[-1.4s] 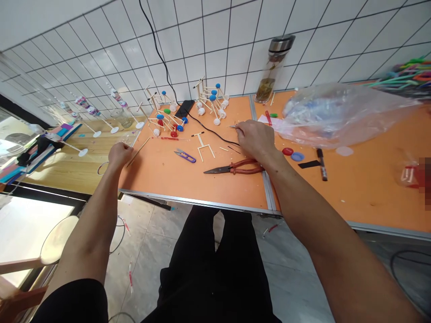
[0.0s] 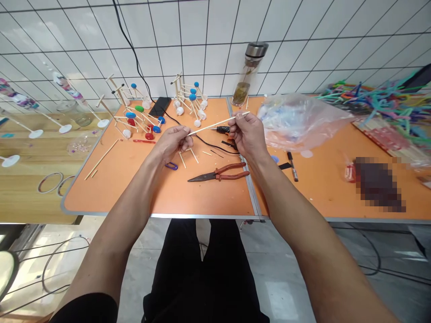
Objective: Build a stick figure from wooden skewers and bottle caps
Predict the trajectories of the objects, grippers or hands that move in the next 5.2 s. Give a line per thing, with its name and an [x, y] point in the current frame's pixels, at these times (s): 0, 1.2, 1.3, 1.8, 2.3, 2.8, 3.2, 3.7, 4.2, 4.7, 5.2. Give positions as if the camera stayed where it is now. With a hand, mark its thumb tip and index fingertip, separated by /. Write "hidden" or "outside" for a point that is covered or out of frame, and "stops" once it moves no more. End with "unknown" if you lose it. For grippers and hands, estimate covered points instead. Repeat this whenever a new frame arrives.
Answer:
long wooden skewer: [217, 124] [218, 121] [219, 122] [220, 122] [219, 126] [210, 141] [204, 158] [202, 164] stops
left hand: [191, 128]/[192, 136] [193, 124]/[186, 131] [194, 125]/[187, 132] [193, 125]/[189, 132] [194, 136]/[191, 137] [197, 144]/[195, 144] [192, 131]/[186, 134] [190, 134]/[188, 135] stops
right hand: [232, 107]/[234, 116] [233, 104]/[237, 120] [231, 105]/[235, 121] [230, 105]/[237, 120] [229, 114]/[237, 106] [208, 140]/[204, 142] [210, 154]/[209, 157] [209, 160]/[207, 164] [207, 161]/[207, 163] [207, 161]/[202, 164] [206, 161]/[201, 164]

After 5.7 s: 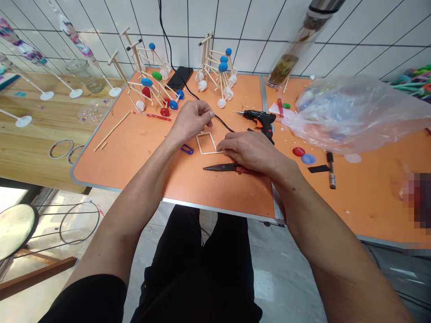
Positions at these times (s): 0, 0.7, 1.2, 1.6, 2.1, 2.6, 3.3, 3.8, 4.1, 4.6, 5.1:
long wooden skewer: [219, 152] [219, 152] [220, 147] [225, 139] [227, 138] [227, 138] [246, 100] [233, 82] [219, 61] [233, 54] [251, 71]
red-handled pliers: [238, 168] [238, 168] [238, 168] [238, 168] [238, 168] [238, 168] [238, 168] [247, 163] [268, 111] [235, 114] [231, 119]
left hand: [213, 116]/[211, 118] [213, 116]/[211, 120] [215, 128]/[214, 131] [221, 140]/[219, 142] [220, 139]/[217, 141] [219, 139]/[216, 140] [215, 123]/[214, 122] [210, 114]/[209, 115] [203, 100]/[202, 105] [213, 99]/[208, 102] [225, 108]/[216, 112]
right hand: [226, 149]/[219, 152] [226, 149]/[219, 152] [230, 144]/[221, 146] [234, 139]/[222, 140] [236, 137]/[224, 139] [236, 135]/[225, 137] [251, 160]/[245, 155] [255, 170]/[250, 159] [255, 120]/[248, 138] [228, 128]/[225, 128] [227, 133]/[223, 128]

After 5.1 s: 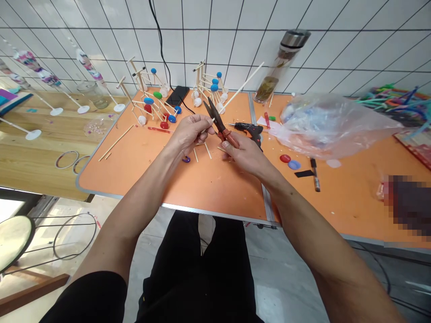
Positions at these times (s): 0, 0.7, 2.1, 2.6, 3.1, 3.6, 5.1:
long wooden skewer: [236, 94] [236, 101] [235, 107] [232, 110] [231, 111] [232, 110] [235, 114]
left hand: [217, 122]/[209, 125] [215, 125]/[209, 127] [215, 129]/[211, 130] [214, 128]/[211, 129] [216, 130]/[210, 132] [216, 130]/[210, 133] [215, 133]/[213, 136]
right hand: [220, 143]/[217, 139] [223, 143]/[219, 136] [223, 143]/[221, 141] [226, 145]/[220, 142] [223, 145]/[220, 141] [223, 144]/[219, 140] [223, 147]/[229, 153]

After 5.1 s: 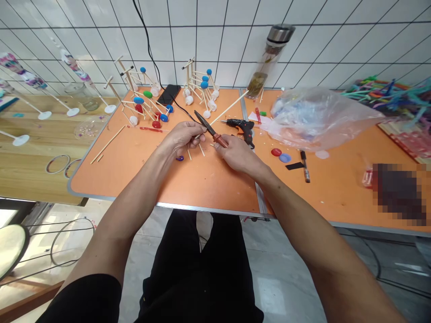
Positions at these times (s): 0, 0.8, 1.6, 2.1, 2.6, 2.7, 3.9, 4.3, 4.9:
red-handled pliers: [215, 135] [223, 130] [242, 163] stops
short wooden skewer piece: hidden [202, 125] [195, 128] [200, 127] [205, 122] [207, 126] [207, 127] [209, 127] [217, 125]
left hand: [206, 131]/[204, 133] [205, 125]/[204, 125] [201, 119]/[194, 120] [203, 123]/[197, 120] [211, 128]/[205, 126] [212, 127]/[208, 128] [212, 120]/[201, 132] [213, 116]/[206, 132] [220, 137]/[219, 123]
right hand: [215, 144]/[221, 150] [220, 141]/[227, 147] [241, 172]/[249, 168] [241, 155]/[239, 150] [209, 124]/[212, 117] [213, 122]/[211, 114] [207, 134]/[209, 136] [210, 135]/[211, 125] [212, 127]/[218, 123]

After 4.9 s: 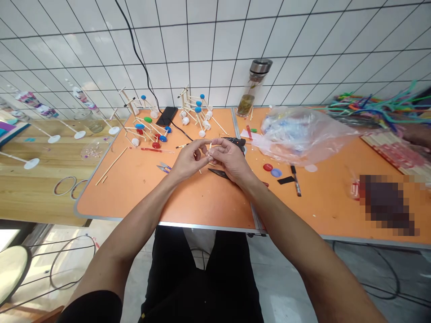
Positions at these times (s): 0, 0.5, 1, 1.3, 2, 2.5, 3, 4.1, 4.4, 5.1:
forked wooden stick figure frame: [196, 164] [196, 164] [196, 164] [190, 160] [201, 156] [205, 154] [199, 155] [192, 140] stops
left hand: [214, 158]/[213, 145] [182, 145]/[181, 146] [182, 161]/[184, 163] [182, 162]/[185, 163] [193, 157]/[195, 160] [203, 156]/[200, 158] [212, 161]/[203, 162] [195, 139]/[193, 141] stops
right hand: [205, 151]/[211, 144] [211, 152]/[211, 143] [209, 154]/[208, 146] [208, 155]/[207, 147] [208, 151]/[210, 158] [210, 151]/[212, 156] [206, 155]/[208, 160] [208, 148]/[214, 147] stops

